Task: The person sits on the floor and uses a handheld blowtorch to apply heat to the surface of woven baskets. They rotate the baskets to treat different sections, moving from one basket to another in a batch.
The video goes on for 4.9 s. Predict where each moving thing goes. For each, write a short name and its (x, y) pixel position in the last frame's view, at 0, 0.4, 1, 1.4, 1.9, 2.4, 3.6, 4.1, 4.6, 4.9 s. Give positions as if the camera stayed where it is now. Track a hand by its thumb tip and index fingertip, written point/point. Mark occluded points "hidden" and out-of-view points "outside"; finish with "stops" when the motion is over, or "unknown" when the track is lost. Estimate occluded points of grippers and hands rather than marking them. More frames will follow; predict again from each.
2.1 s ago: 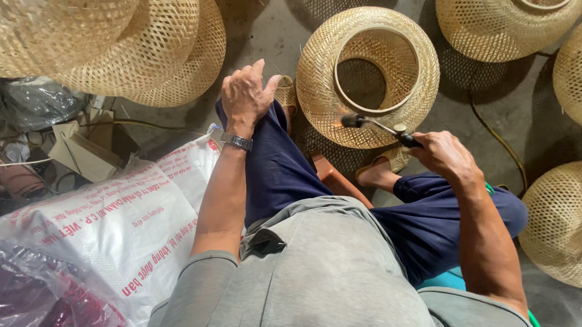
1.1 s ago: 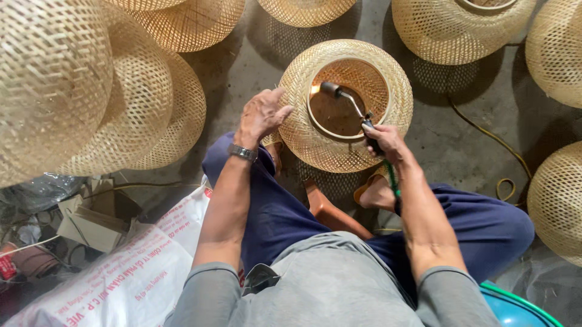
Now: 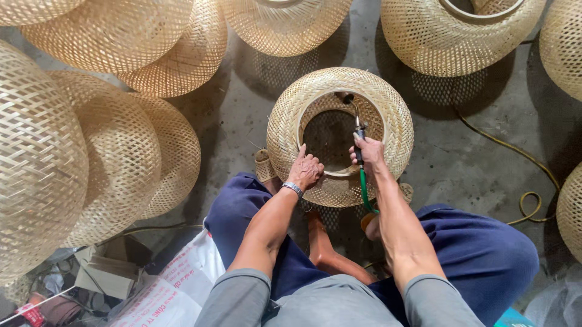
gas blowtorch with green hose: (358, 130) (352, 143) (350, 136) (357, 135) (352, 135) (349, 133) (338, 143) (330, 145) (354, 164) (372, 151)
left hand: (318, 169)/(314, 172) (326, 170)/(329, 165) (332, 176)/(338, 170) (323, 172)/(319, 174) (322, 173)/(318, 176) (328, 179)/(329, 166) (328, 179)/(331, 170) (318, 176)/(319, 171) (324, 179)/(328, 172) (316, 174)/(324, 166)
right hand: (354, 136)/(352, 144) (360, 150)/(355, 155) (348, 141)/(350, 151) (351, 142)/(353, 152) (345, 142)/(347, 152) (347, 143)/(348, 152) (336, 153)/(341, 162) (332, 155)/(335, 165) (361, 176)/(362, 186) (369, 157)/(367, 167)

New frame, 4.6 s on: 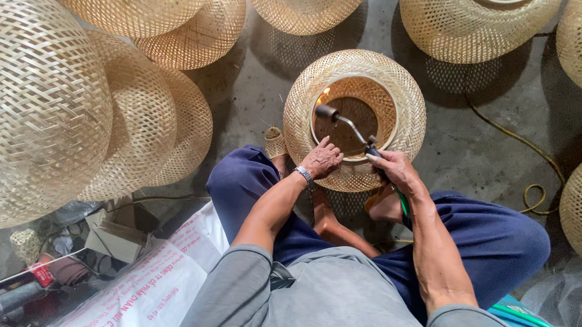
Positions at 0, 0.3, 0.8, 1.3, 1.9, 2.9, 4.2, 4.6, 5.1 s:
gas blowtorch with green hose: (366, 144) (383, 134) (376, 113) (376, 127) (363, 119) (375, 120) (365, 122) (365, 142) (359, 137)
round woven bamboo basket: (355, 120) (354, 122) (351, 124) (342, 136) (324, 127) (325, 101) (325, 99) (332, 104) (337, 104)
left hand: (333, 162)/(338, 156) (325, 157)/(334, 150) (324, 157)/(320, 160) (343, 158)/(344, 156) (351, 162)/(345, 166) (343, 167)/(335, 170) (317, 157)/(313, 154) (321, 166)/(315, 161) (308, 164)/(305, 158)
right hand: (372, 155)/(372, 166) (379, 140)/(377, 150) (369, 117)/(367, 127) (372, 138)/(379, 147) (368, 137)/(375, 138) (389, 136)/(387, 136) (374, 138)/(373, 136) (383, 141)/(383, 141) (368, 152)/(370, 148)

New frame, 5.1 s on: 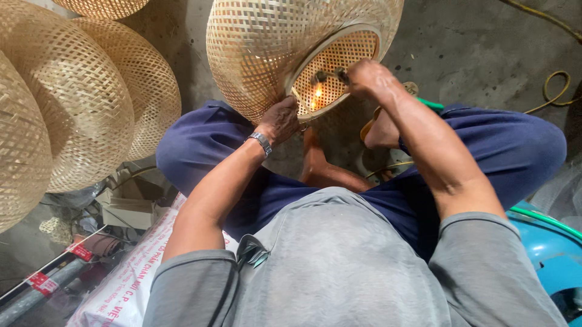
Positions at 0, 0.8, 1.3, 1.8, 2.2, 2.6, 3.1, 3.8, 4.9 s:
gas blowtorch with green hose: (338, 74) (339, 63) (338, 70) (325, 62) (326, 67) (302, 87) (322, 87) (350, 94) (383, 50)
round woven bamboo basket: (303, 42) (297, 37) (283, 21) (293, 10) (312, 10) (329, 11) (333, 26) (314, 22) (328, 20)
left hand: (290, 121)/(286, 115) (274, 91)/(275, 80) (248, 109)/(246, 99) (229, 114)/(228, 104) (215, 110)/(217, 111) (210, 96)/(210, 104) (222, 100)/(218, 112) (223, 99)/(227, 97) (242, 106)/(251, 101)
right hand: (353, 89)/(355, 83) (350, 80)/(356, 79) (349, 87)/(359, 88) (340, 93)/(352, 87) (342, 100)/(352, 92) (329, 97)/(338, 102) (355, 108)/(363, 109) (387, 94)/(391, 107) (402, 88)/(405, 84)

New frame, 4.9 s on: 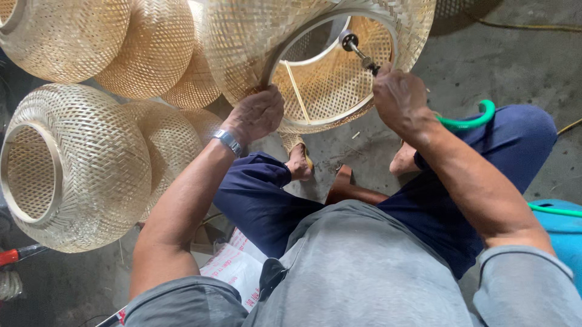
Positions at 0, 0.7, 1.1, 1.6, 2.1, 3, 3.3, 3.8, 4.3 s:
gas blowtorch with green hose: (366, 61) (370, 55) (368, 56) (360, 84) (322, 77) (340, 95) (337, 91) (320, 87) (348, 54)
round woven bamboo basket: (316, 45) (312, 55) (312, 54) (319, 54) (317, 52) (325, 47) (314, 55) (298, 67) (287, 70)
left hand: (265, 110)/(271, 106) (278, 116)/(275, 117) (286, 104)/(280, 107) (274, 114)/(272, 114) (267, 117)/(267, 115) (270, 124)/(271, 120) (274, 125)/(273, 125) (283, 125)/(280, 124) (293, 121)/(288, 125)
right hand: (386, 86)/(390, 84) (387, 83)/(391, 77) (387, 83)/(389, 84) (370, 102)/(379, 96) (336, 99)/(336, 93) (358, 107)/(352, 113) (354, 104)/(352, 111) (330, 105)/(331, 96) (359, 79)/(365, 77)

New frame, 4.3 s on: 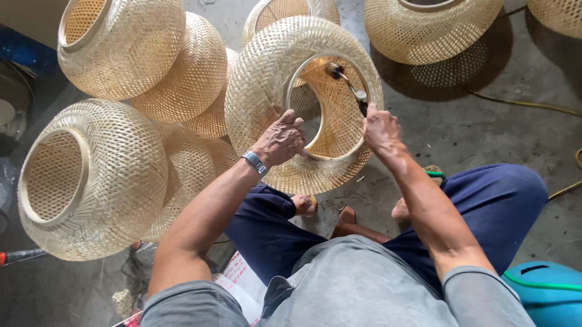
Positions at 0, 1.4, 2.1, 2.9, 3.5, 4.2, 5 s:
gas blowtorch with green hose: (358, 97) (416, 81) (424, 99) (459, 134) (495, 125) (540, 105) (515, 85)
round woven bamboo basket: (304, 104) (302, 106) (319, 86) (288, 70) (287, 29) (337, 99) (297, 116)
left hand: (304, 149)/(299, 153) (294, 99)/(293, 109) (288, 81)/(291, 78) (233, 71)/(237, 66) (221, 63)/(223, 59) (244, 102)/(253, 91) (279, 93)/(278, 107)
right hand: (366, 119)/(371, 118) (436, 107)/(435, 84) (453, 131)/(449, 97) (488, 159)/(483, 138) (516, 145)/(514, 153) (567, 118)/(556, 125) (552, 100)/(540, 107)

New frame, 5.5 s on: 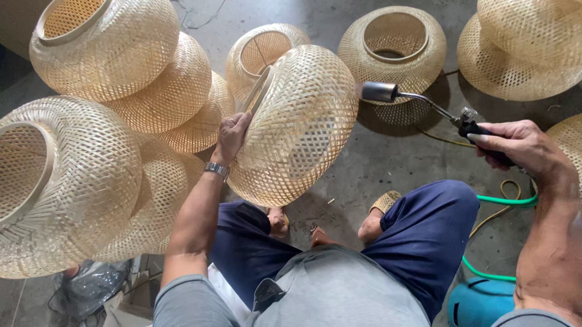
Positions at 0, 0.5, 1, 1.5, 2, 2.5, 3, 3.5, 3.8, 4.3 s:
gas blowtorch with green hose: (459, 123) (477, 116) (491, 87) (510, 67) (530, 51) (495, 99) (445, 110) (432, 78) (426, 49) (403, 63)
round woven bamboo basket: (291, 125) (291, 126) (285, 121) (258, 114) (223, 106) (182, 78) (168, 76) (202, 99) (224, 101) (233, 96)
left hand: (248, 112)/(250, 126) (228, 123)/(243, 127) (212, 141)/(222, 135) (197, 147)/(207, 143) (189, 159)/(196, 159) (186, 136)/(193, 130) (152, 101)/(161, 89) (152, 119)/(165, 104) (166, 143)/(182, 127) (181, 148)/(194, 134)
right hand: (481, 140)/(469, 136) (502, 133)/(488, 124) (517, 107)/(502, 102) (540, 86)/(518, 83) (552, 72)/(534, 77) (530, 113)/(516, 114) (478, 126)/(463, 111) (451, 91)/(439, 87) (448, 67)/(439, 68) (428, 82)/(419, 69)

